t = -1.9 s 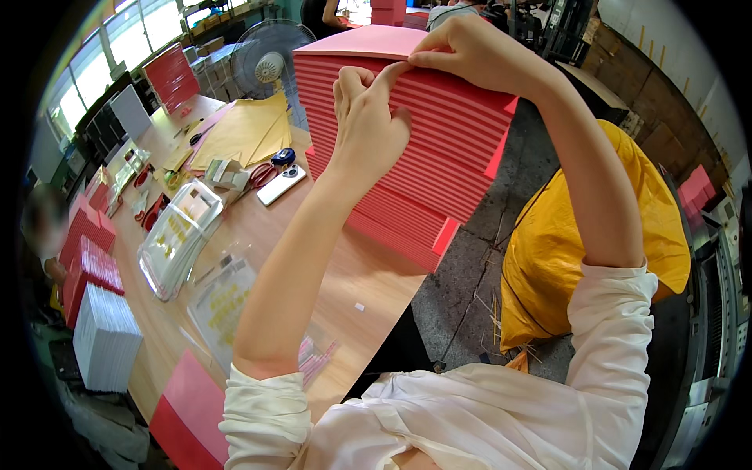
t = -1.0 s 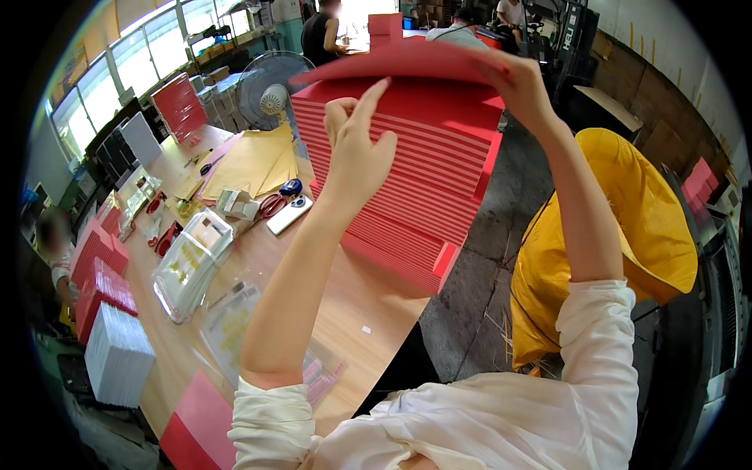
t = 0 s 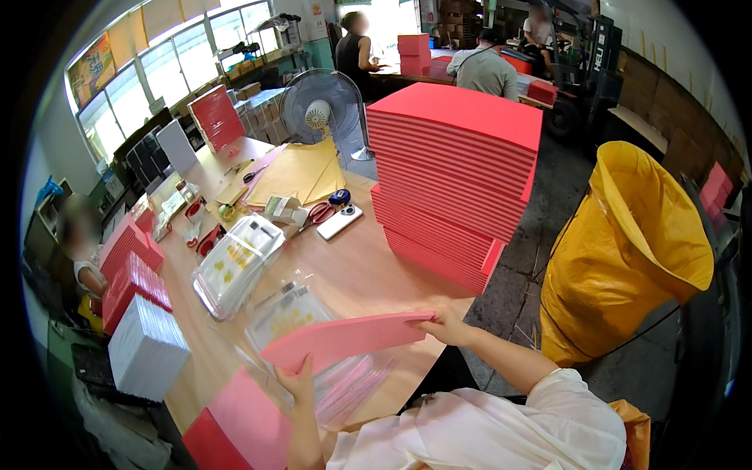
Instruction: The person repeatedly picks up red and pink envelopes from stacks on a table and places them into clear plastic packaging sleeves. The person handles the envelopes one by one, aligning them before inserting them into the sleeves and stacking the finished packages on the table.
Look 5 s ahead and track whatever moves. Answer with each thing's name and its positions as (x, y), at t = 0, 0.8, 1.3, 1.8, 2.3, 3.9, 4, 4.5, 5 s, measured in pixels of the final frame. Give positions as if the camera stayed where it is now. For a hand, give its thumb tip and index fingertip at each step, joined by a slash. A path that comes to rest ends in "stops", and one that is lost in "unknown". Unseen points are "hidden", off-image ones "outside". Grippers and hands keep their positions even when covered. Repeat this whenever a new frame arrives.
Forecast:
bundle of pink paper sheets: (347, 337) (356, 352) (354, 360) (429, 337) (435, 342) (393, 364) stops
clear plastic sleeve: (294, 323) (294, 323) (294, 323) (294, 323) (300, 351) (293, 351) stops
left hand: (311, 355)/(280, 345) (319, 368)/(292, 362) (319, 372)/(293, 366) (320, 389)/(314, 374) (324, 378)/(315, 368) (321, 391)/(312, 386) (320, 392)/(309, 387) (328, 398)/(326, 393) (328, 398)/(328, 395)
right hand: (412, 325)/(402, 319) (406, 346)/(400, 341) (411, 348)/(398, 343) (474, 338)/(472, 327) (480, 341)/(475, 334) (435, 355)/(433, 352) stops

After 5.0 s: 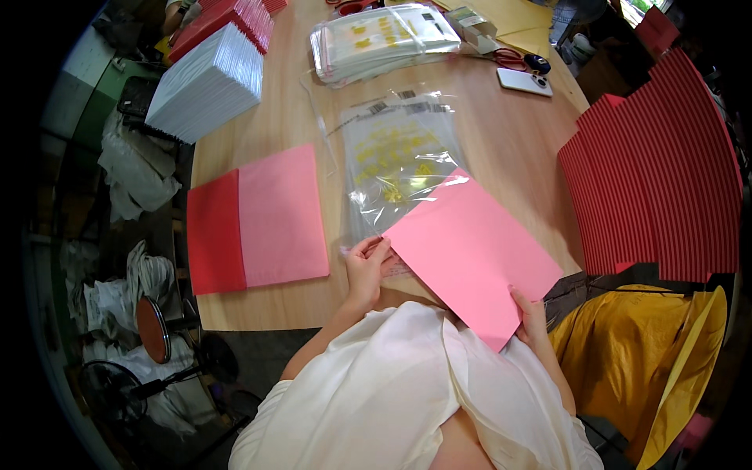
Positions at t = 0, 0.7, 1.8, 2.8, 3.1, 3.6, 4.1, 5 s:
bundle of pink paper sheets: (472, 255) (476, 254) (474, 253) (477, 256) (476, 254) (480, 246) (529, 237) (588, 237)
clear plastic sleeve: (402, 174) (399, 176) (399, 177) (402, 173) (403, 174) (404, 168) (425, 166) (487, 183)
left hand: (386, 241)/(387, 237) (387, 240)/(386, 233) (374, 233)/(381, 234) (379, 236)/(382, 240) (379, 228)/(385, 234) (410, 250)/(411, 263) (489, 188)/(493, 141) (535, 173)/(549, 109)
right hand: (512, 290)/(515, 277) (516, 288)/(519, 275) (515, 291)/(518, 279) (516, 290)/(519, 279) (516, 289)/(519, 277) (520, 279)/(521, 267) (569, 270)/(572, 251) (632, 262)/(632, 247)

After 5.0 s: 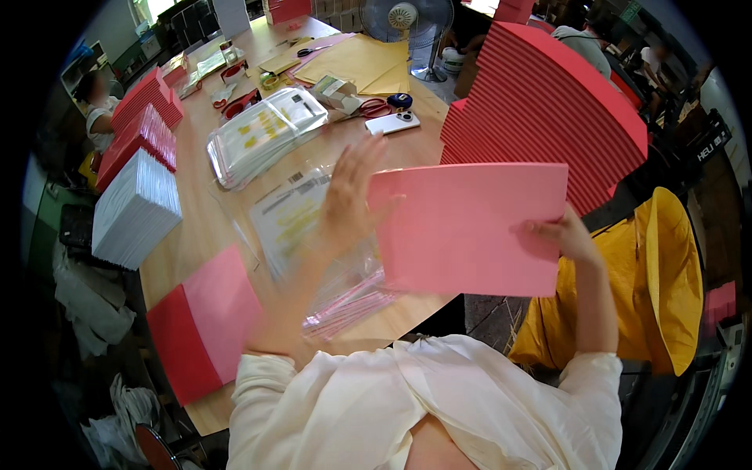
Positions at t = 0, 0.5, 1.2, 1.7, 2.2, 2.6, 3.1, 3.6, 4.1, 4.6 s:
bundle of pink paper sheets: (468, 229) (468, 133) (394, 133) (406, 224) (408, 239) (364, 207) (348, 243) stops
clear plastic sleeve: (358, 229) (409, 213) (391, 213) (404, 230) (408, 239) (364, 207) (348, 243) stops
left hand: (399, 202)/(388, 148) (382, 181)/(381, 172) (345, 161)/(340, 149) (356, 176)/(347, 136) (371, 215)/(368, 201) (296, 245)/(290, 237) (336, 314)/(330, 304) (343, 325)/(333, 304) (342, 330)/(328, 300) (338, 322)/(334, 318)
right hand: (524, 226)/(520, 214) (577, 78)/(542, 47) (447, 193)/(472, 133) (452, 195)/(481, 129) (427, 209)/(381, 158) (422, 202)/(420, 188) (384, 280)/(387, 271) (354, 322)/(352, 317) (348, 328)/(349, 323) (349, 322)/(350, 317)

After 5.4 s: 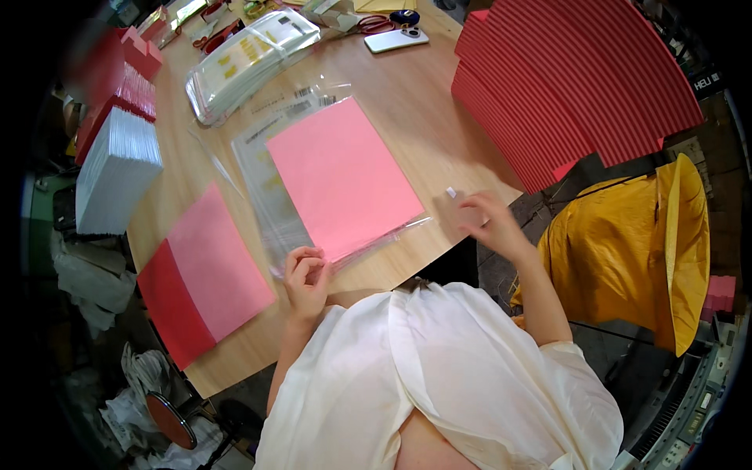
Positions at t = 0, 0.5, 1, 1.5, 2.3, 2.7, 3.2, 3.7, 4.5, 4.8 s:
bundle of pink paper sheets: (343, 179) (337, 180) (340, 169) (330, 170) (162, 313) (211, 280) (219, 264) (212, 258) stops
clear plastic sleeve: (343, 181) (337, 182) (340, 169) (330, 170) (162, 313) (211, 280) (219, 264) (212, 258) stops
bundle of red paper sheets: (635, 4) (635, 4) (635, 4) (635, 4) (635, 4) (635, 4) (635, 4) (635, 4) outside outside
left hand: (327, 265)/(323, 267) (322, 257)/(318, 260) (329, 239)/(299, 217) (322, 234)/(313, 217) (169, 367)/(163, 355) (215, 327)/(208, 313) (219, 315)/(204, 311) (470, 124)/(488, 85) (571, 33)/outside (576, 34)/outside
right hand: (468, 225)/(470, 207) (420, 204)/(426, 202) (381, 243)/(377, 201) (385, 236)/(388, 192) (411, 191)/(408, 168) (388, 204)/(384, 178) (550, 97)/(554, 68) (628, 20)/(629, 17) (631, 9)/(634, 19) (635, 6)/(633, 6)

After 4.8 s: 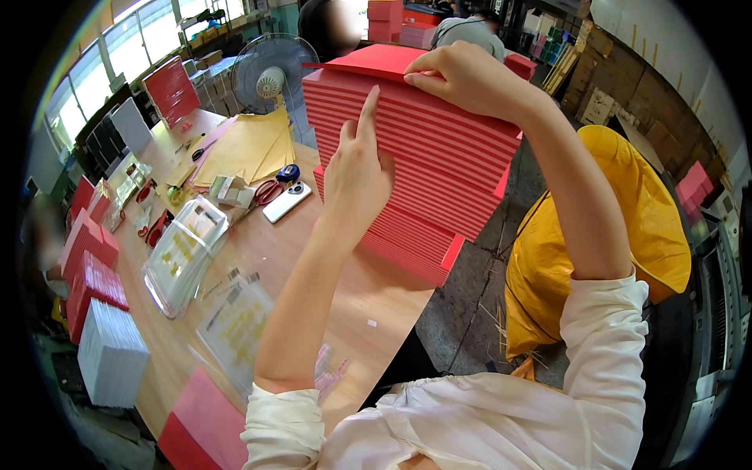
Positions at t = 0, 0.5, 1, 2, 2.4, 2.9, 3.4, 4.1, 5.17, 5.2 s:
bundle of red paper sheets: (388, 61) (383, 62) (384, 42) (290, 391) (313, 390) (353, 317) (388, 324) (353, 380) (347, 365) (347, 365)
clear plastic sleeve: (243, 329) (243, 329) (243, 329) (243, 329) (243, 329) (256, 350) (260, 348) (259, 343) (251, 354) (251, 355)
left hand: (375, 156)/(373, 92) (420, 136)/(419, 93) (373, 85)/(313, 63) (263, 412)/(253, 410) (280, 409)/(271, 407) (268, 379)/(257, 364) (285, 372)/(270, 361) (269, 374)/(267, 370) (286, 403)/(280, 395) (286, 403)/(279, 395)
right hand: (408, 78)/(415, 74) (414, 86)/(411, 73) (456, 48)/(441, 35) (349, 353)/(333, 339) (361, 362)/(350, 362) (413, 321)/(409, 307) (446, 328)/(439, 317) (406, 363)/(399, 358) (399, 360)/(395, 354) (399, 360)/(395, 354)

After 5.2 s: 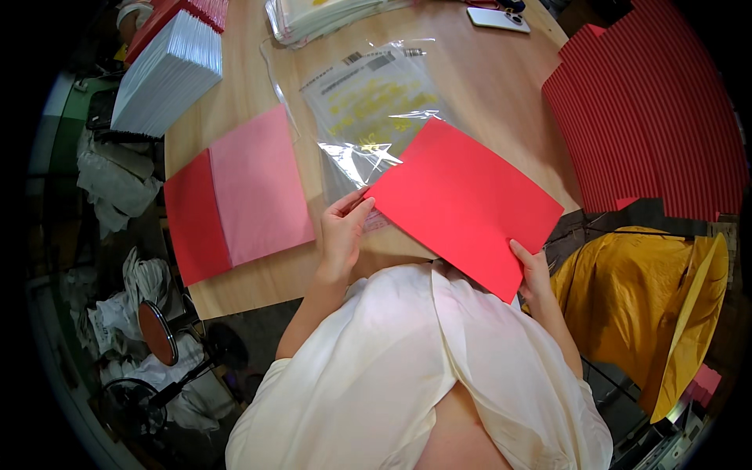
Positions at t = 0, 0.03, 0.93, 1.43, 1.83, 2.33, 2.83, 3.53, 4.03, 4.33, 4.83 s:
bundle of red paper sheets: (465, 204) (465, 205) (469, 203) (466, 199) (463, 195) (503, 181) (579, 91) outside outside (434, 11) (425, 103)
clear plastic sleeve: (376, 121) (376, 122) (376, 124) (377, 121) (377, 115) (397, 114) (415, 126) (409, 168) (417, 132) (429, 151) (425, 149)
left hand: (368, 200)/(364, 186) (368, 199)/(364, 186) (372, 200)/(362, 187) (370, 191)/(370, 187) (385, 187)/(386, 183) (424, 210)/(423, 196) (446, 82)/(450, 60) (381, 97)/(380, 81) (371, 64)/(366, 51) (367, 59)/(360, 46) (370, 54)/(362, 33)
right hand: (514, 241)/(510, 231) (514, 241)/(510, 231) (515, 242)/(514, 232) (511, 242)/(510, 229) (507, 236)/(505, 225) (549, 225)/(546, 214) (658, 114)/(645, 95) (504, 109)/(549, 44) (515, 64)/outside (509, 59)/outside (497, 54)/outside

